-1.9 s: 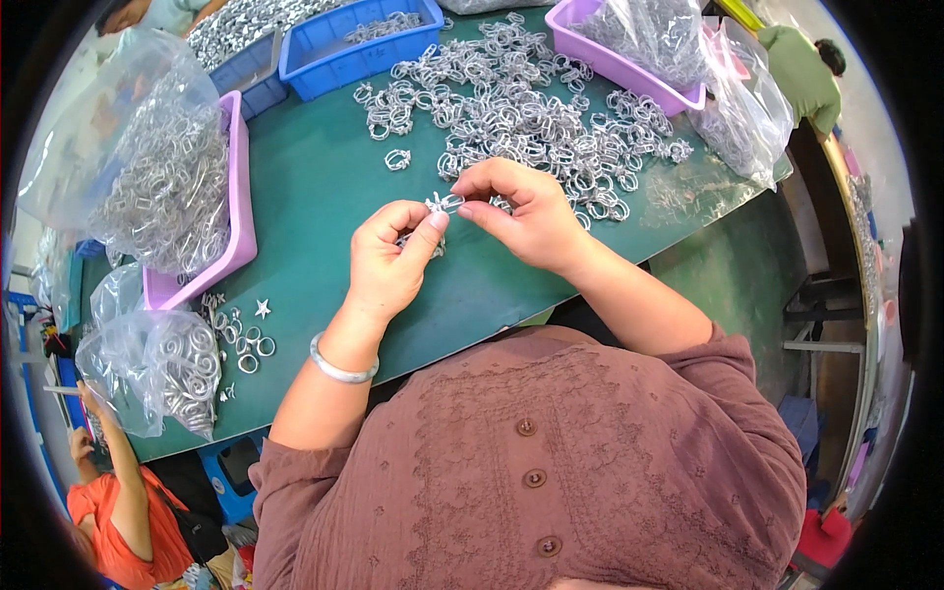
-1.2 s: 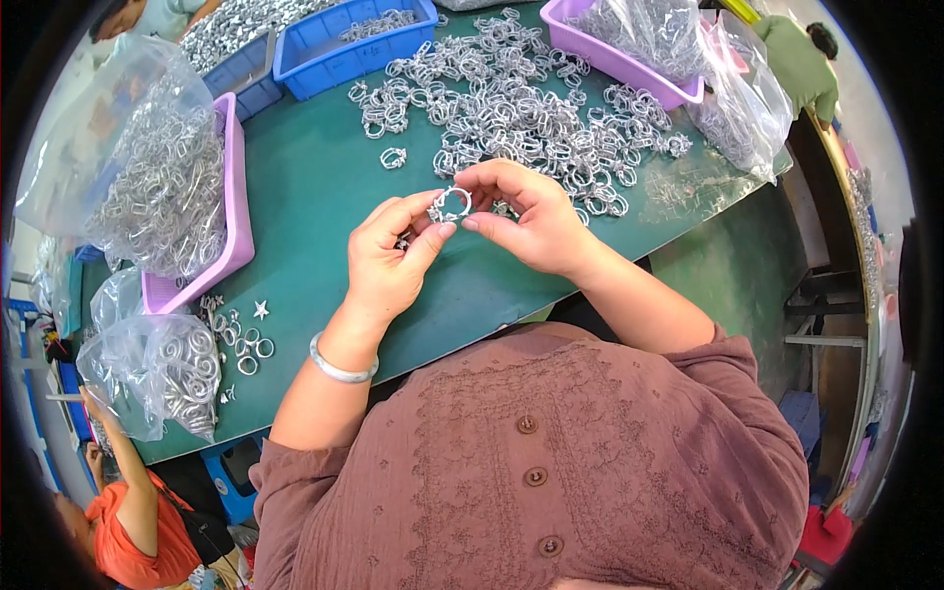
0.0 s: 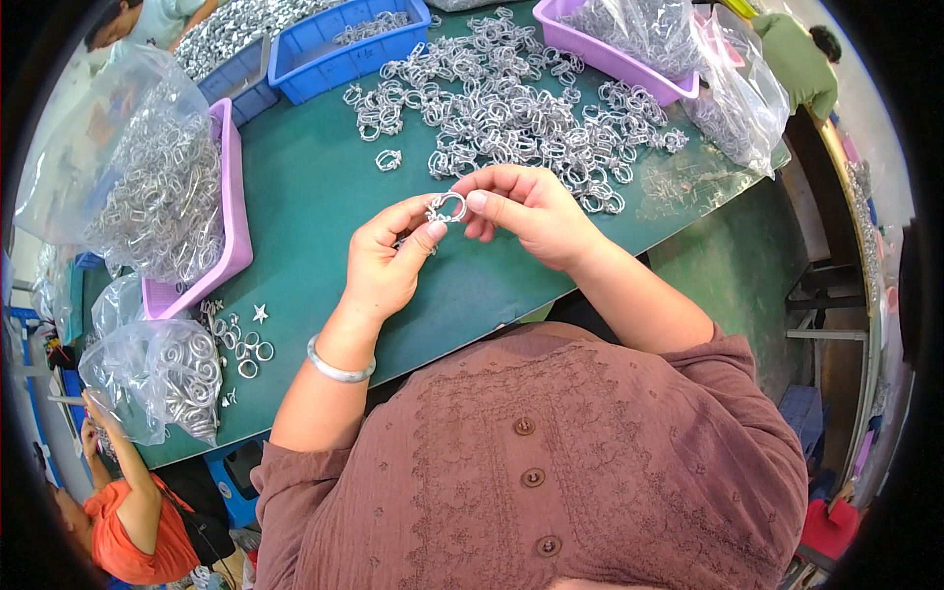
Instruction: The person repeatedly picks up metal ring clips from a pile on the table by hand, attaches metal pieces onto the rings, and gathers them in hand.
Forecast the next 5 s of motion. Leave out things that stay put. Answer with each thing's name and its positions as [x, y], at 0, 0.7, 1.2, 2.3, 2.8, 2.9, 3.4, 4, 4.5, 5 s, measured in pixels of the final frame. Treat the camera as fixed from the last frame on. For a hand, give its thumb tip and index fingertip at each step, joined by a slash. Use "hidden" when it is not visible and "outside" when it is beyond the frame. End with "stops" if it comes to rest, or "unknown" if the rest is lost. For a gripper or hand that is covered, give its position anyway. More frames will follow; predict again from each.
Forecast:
silver ring clip: [447, 208] [450, 205] [449, 204] [451, 211] [450, 208] [450, 206] [364, 206] hidden hidden hidden
silver ring clip: [420, 215] [420, 215] [420, 215] [420, 215] [420, 215] [420, 215] [420, 215] [418, 194] stops
bunch of silver ring clips: hidden [400, 243] [398, 244] [400, 240] [401, 242] [400, 240] [361, 234] [368, 241] [375, 234] [382, 226]
left hand: [440, 228]/[445, 199] [434, 229]/[437, 217] [432, 228]/[439, 222] [445, 232]/[441, 203] [444, 231]/[441, 197] [442, 226]/[442, 196] [335, 193]/[363, 167] [369, 190]/[376, 176] [409, 206]/[413, 190] [413, 207]/[408, 202]
right hand: [472, 198]/[457, 196] [472, 202]/[457, 196] [472, 206]/[459, 197] [476, 217]/[463, 180] [474, 216]/[464, 181] [475, 217]/[464, 181] [471, 192]/[462, 178] [439, 206]/[430, 195] [450, 175]/[436, 183] [441, 199]/[433, 195]

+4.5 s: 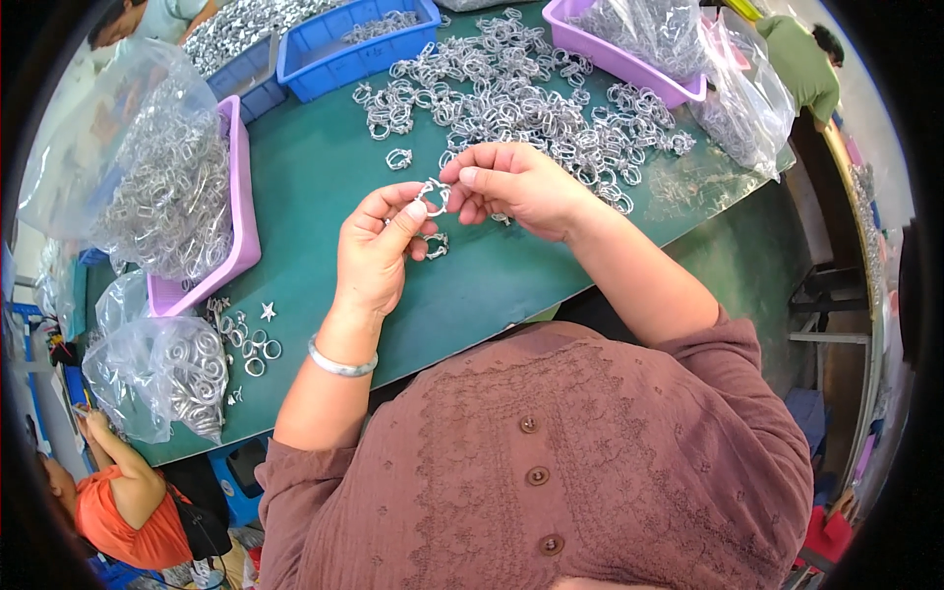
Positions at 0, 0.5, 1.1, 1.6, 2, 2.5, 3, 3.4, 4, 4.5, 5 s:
silver ring clip: [432, 198] [434, 195] [441, 190] [443, 192] [441, 195] [444, 193] [441, 191] [440, 194] [449, 196] [444, 194] [364, 193]
bunch of silver ring clips: [385, 233] [393, 225] [396, 225] [395, 227] [397, 231] [395, 232] hidden hidden hidden [425, 241] [365, 224]
left hand: [421, 206]/[424, 189] [424, 207]/[419, 201] [425, 211]/[424, 198] [427, 213]/[425, 196] [434, 217]/[425, 192] [433, 214]/[426, 188] [426, 209]/[425, 182] [425, 208]/[434, 190] [428, 208]/[450, 217] [415, 200]/[444, 215] [333, 180]/[360, 159]
right hand: [462, 175]/[447, 183] [453, 199]/[444, 194] [460, 193]/[451, 191] [462, 199]/[452, 190] [467, 204]/[465, 192] [465, 208]/[459, 167] [471, 204]/[463, 164] [472, 204]/[463, 172] [474, 192]/[463, 179] [472, 189]/[454, 180] [458, 249]/[447, 223]

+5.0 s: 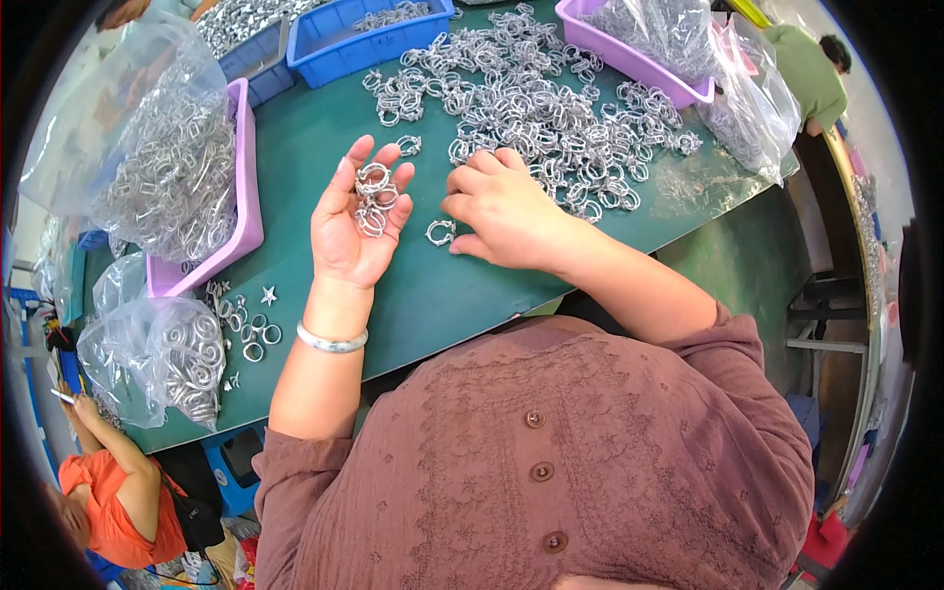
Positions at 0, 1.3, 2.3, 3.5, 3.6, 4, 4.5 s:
silver ring clip: [441, 232] [440, 191] [446, 198] [454, 187] stops
bunch of silver ring clips: [373, 208] [418, 237] [418, 232] [422, 224] [425, 226] [408, 211] [413, 211]
left hand: [343, 162]/[370, 142] [418, 190]/[449, 176] [424, 185]/[444, 179] [427, 189]/[435, 184] [431, 192]/[435, 186] [441, 204]/[440, 177] [445, 203]/[444, 174]
right hand: [465, 238]/[455, 211] [461, 210]/[463, 178] [470, 206]/[457, 187] [479, 199]/[472, 186] [481, 200]/[472, 187] [481, 198]/[474, 163] [484, 193]/[478, 151]

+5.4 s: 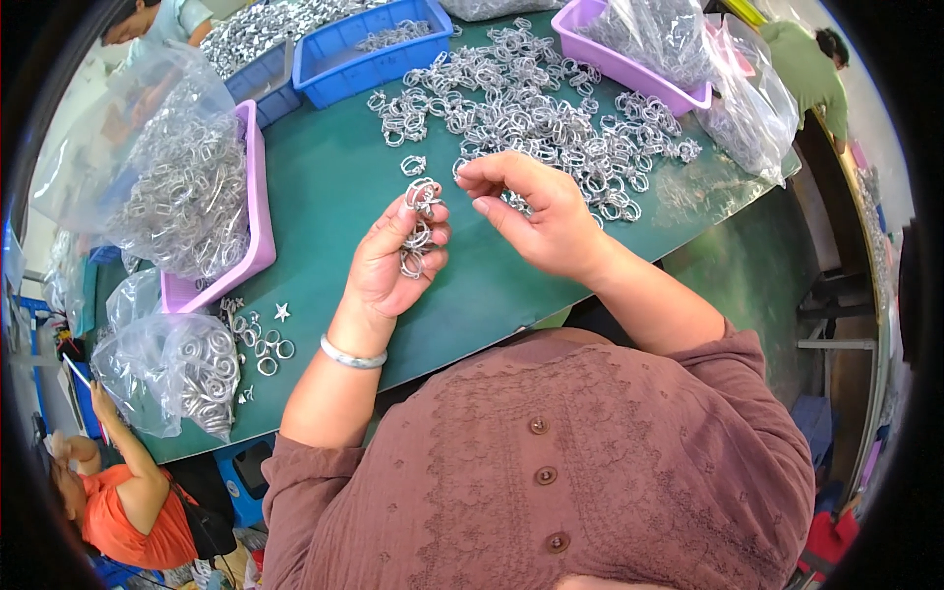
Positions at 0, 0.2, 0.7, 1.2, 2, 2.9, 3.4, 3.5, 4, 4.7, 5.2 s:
silver ring clip: [413, 165] [413, 165] [413, 165] [416, 163] [421, 187] [435, 196] [435, 194] [433, 190] [439, 193] stops
bunch of silver ring clips: [417, 236] [415, 234] [373, 215] [374, 219] [421, 242] [413, 231] [416, 233] [416, 230] [423, 233] [423, 229] [404, 222]
left hand: [403, 205]/[431, 190] [399, 203]/[429, 188] [335, 188]/[366, 160] [345, 189]/[361, 166] [398, 199]/[439, 189] [392, 188]/[431, 198] [407, 197]/[432, 200] [407, 195]/[431, 196] [415, 201]/[438, 196] [419, 203]/[439, 194] [433, 213]/[434, 197]
right hand: [485, 201]/[470, 170] [484, 181]/[470, 158] [437, 173]/[428, 148] [437, 169]/[422, 148] [454, 191]/[443, 165] [456, 208]/[442, 183] [462, 201]/[447, 183] [460, 201]/[442, 184] [462, 200]/[445, 187] [460, 196]/[449, 190] [469, 203]/[456, 183]

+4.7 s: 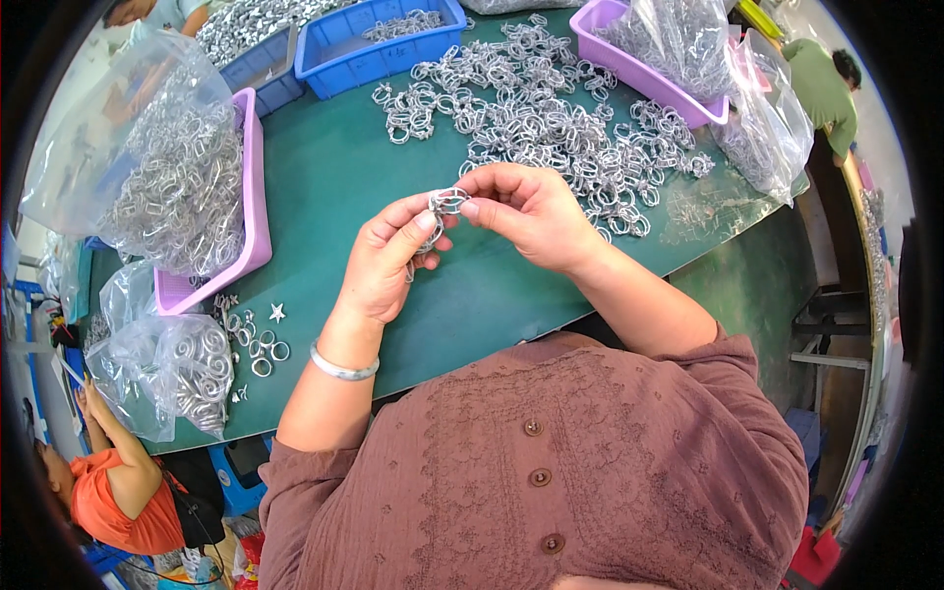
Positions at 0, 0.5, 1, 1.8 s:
silver ring clip: [448, 201] [449, 207] [450, 207] [450, 220]
bunch of silver ring clips: [426, 236] [406, 228] [407, 231] [414, 242]
left hand: [424, 210]/[444, 200] [438, 221]/[440, 203] [443, 229]/[435, 200] [437, 238]/[434, 215]
right hand: [468, 206]/[456, 198] [476, 213]/[463, 192] [475, 217]/[464, 185] [470, 241]/[461, 209]

